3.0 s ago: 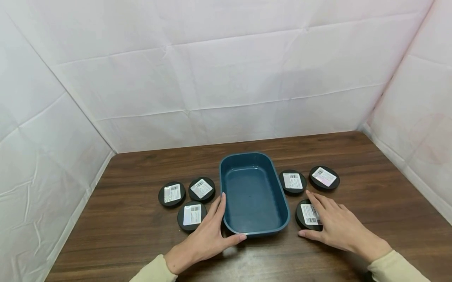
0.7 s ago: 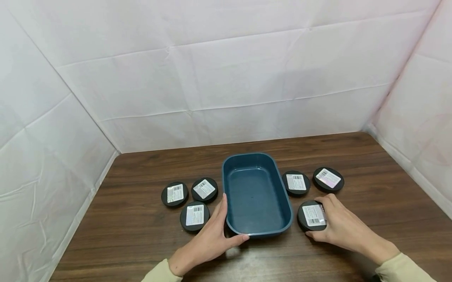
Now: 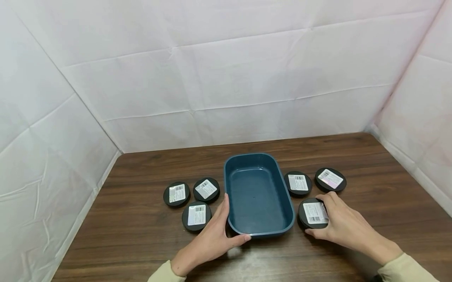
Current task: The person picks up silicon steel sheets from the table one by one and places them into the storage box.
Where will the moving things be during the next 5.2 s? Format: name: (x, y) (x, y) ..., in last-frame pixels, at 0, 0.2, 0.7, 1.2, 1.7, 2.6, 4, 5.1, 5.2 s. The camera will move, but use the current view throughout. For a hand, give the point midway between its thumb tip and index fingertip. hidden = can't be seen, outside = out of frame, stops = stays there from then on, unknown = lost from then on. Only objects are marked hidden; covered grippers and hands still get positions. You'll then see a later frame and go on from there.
round black disc with white barcode label: (315, 214) (315, 212) (313, 210) (310, 210) (312, 206) (309, 202) (293, 195) (279, 190) (278, 189)
right hand: (309, 211) (309, 208) (307, 206) (304, 207) (307, 203) (304, 200) (288, 193) (276, 189) (275, 188)

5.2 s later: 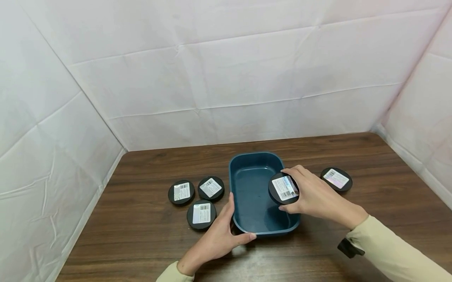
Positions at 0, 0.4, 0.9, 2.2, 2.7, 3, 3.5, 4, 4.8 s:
round black disc with white barcode label: (284, 189) (281, 183) (279, 181) (272, 178) (269, 179) (268, 179) (266, 180) (262, 179) (260, 175)
right hand: (281, 187) (279, 181) (276, 180) (270, 176) (268, 177) (267, 177) (265, 179) (261, 177) (260, 174)

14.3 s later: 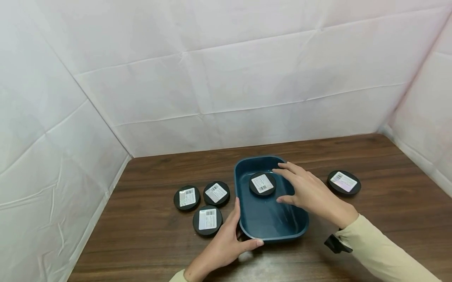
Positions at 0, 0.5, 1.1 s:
right hand: (276, 183) (282, 180) (286, 181)

